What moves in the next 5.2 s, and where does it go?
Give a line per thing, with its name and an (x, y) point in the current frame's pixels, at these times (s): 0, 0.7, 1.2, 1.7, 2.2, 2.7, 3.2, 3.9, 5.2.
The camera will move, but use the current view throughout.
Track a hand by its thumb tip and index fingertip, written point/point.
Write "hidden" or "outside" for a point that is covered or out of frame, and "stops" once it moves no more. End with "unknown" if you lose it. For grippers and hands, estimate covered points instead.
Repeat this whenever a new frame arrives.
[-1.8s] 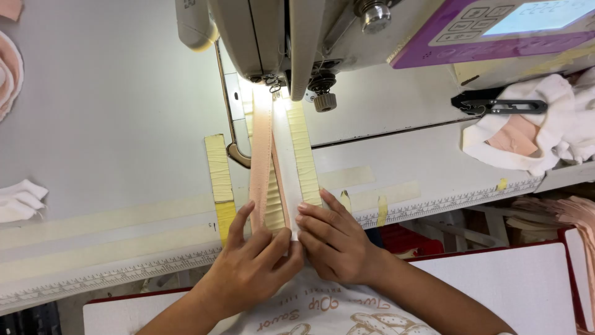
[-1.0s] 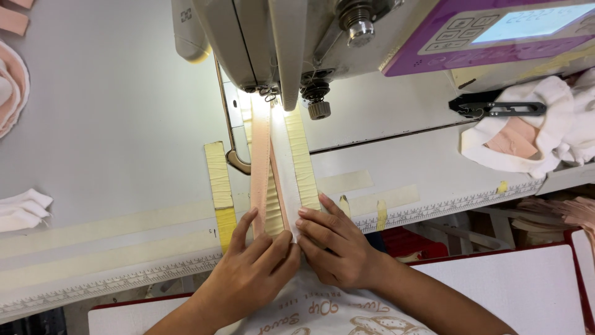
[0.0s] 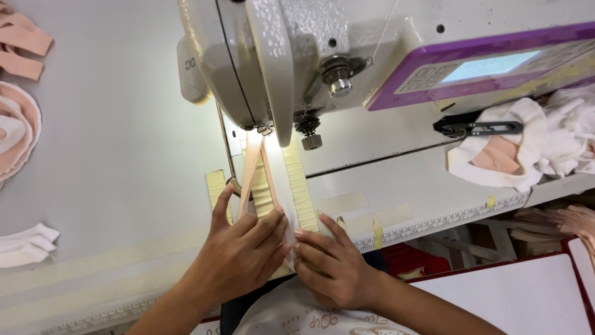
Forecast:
left hand: (288, 242)/(280, 233) (272, 186)/(270, 176) (281, 209)/(287, 183) (288, 246)/(293, 215) (286, 260)/(281, 238) (290, 271)/(290, 261) (293, 277)/(288, 282) (293, 249)/(293, 242) (260, 162)/(265, 143)

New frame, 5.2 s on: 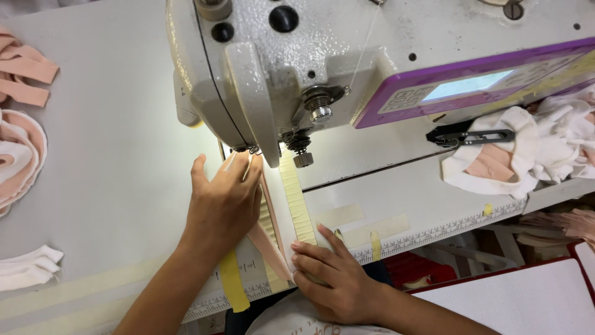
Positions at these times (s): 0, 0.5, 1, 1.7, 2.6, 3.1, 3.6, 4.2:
left hand: (251, 178)/(255, 159) (274, 221)/(284, 193) (268, 204)/(281, 177) (250, 249)/(247, 248) (290, 280)/(286, 296) (271, 240)/(272, 232) (278, 234)/(273, 222) (283, 257)/(283, 241)
right hand: (303, 288)/(297, 279) (302, 289)/(297, 280) (301, 274)/(294, 269) (289, 226)/(286, 230) (297, 270)/(290, 257) (295, 275)/(290, 265) (294, 270)/(291, 265) (295, 270)/(295, 265)

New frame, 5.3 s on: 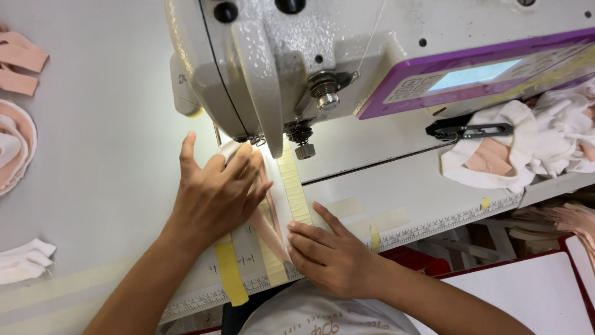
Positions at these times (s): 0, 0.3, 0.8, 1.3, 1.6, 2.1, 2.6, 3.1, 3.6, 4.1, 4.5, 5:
pink and white fabric band loop: (277, 195) (276, 195) (275, 197) (276, 193) (277, 194) (279, 194) (282, 199) (276, 196) (264, 212) (264, 203) (268, 200) (274, 202)
left hand: (269, 178)/(254, 155) (263, 175)/(258, 145) (283, 279)/(281, 254) (276, 223)/(272, 215) (264, 180)/(254, 174) (260, 160)/(251, 164) (277, 217)/(286, 197) (267, 223)/(284, 202) (277, 289)/(280, 291) (286, 284)/(272, 267) (287, 276)/(270, 241) (289, 260)/(271, 222)
right hand: (296, 260)/(292, 254) (296, 260)/(292, 254) (296, 259)/(291, 251) (297, 258)/(294, 252) (296, 259)/(293, 254) (297, 258)/(295, 255) (302, 263)/(299, 259) (293, 266)/(281, 253) (291, 283)/(286, 272) (292, 275)/(284, 264) (287, 272)/(283, 261) (291, 275)/(291, 265)

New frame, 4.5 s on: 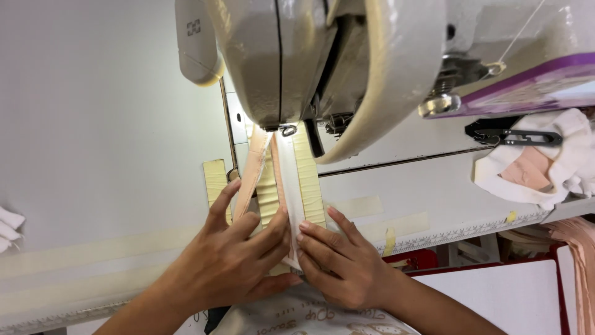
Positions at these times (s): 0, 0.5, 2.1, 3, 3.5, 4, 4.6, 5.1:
pink and white fabric band loop: (286, 186) (295, 190) (270, 155) (279, 216) (287, 209) (297, 217) stops
left hand: (303, 276)/(285, 234) (309, 261)/(290, 213) (252, 125)/(243, 118) (298, 316)/(289, 328) (296, 312)/(290, 322) (283, 258)/(283, 211) (271, 315)/(277, 270) (291, 326)/(309, 323)
right hand: (303, 272)/(298, 257) (308, 275)/(306, 262) (299, 171)/(285, 153) (317, 306)/(298, 284) (302, 309)/(293, 294) (316, 307)/(322, 311) (317, 298)/(298, 279) (329, 292)/(308, 278)

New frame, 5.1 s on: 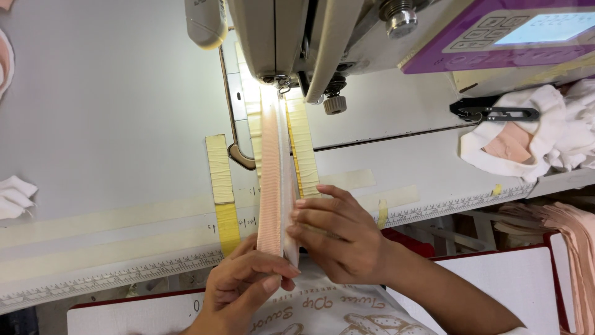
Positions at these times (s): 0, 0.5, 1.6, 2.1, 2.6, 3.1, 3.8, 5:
left hand: (275, 275)/(293, 275) (284, 266)/(297, 267) (296, 261)/(291, 273) (296, 261)/(293, 271) (280, 167)/(279, 151) (270, 150)/(275, 138) (282, 258)/(281, 262) (294, 261)/(284, 229)
right hand: (310, 243)/(291, 233) (314, 245)/(294, 232) (312, 250)/(299, 243) (307, 250)/(299, 243) (300, 255)/(295, 246) (297, 257)/(294, 251) (300, 258)/(288, 249) (302, 258)/(293, 249)

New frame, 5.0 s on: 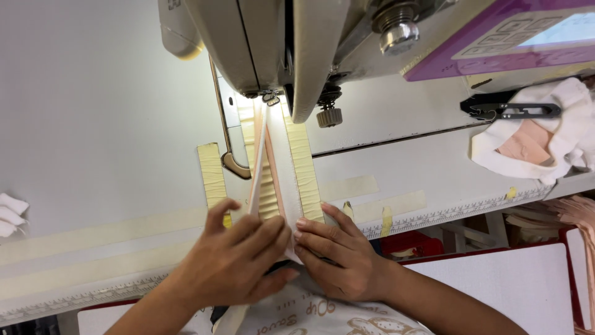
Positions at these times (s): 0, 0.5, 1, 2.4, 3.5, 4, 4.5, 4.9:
left hand: (298, 266)/(288, 233) (278, 174)/(274, 164) (280, 220)/(276, 215) (304, 259)/(290, 252) (290, 259)/(283, 262) (288, 258)/(287, 262) (294, 266)/(298, 252) (299, 232)/(299, 218)

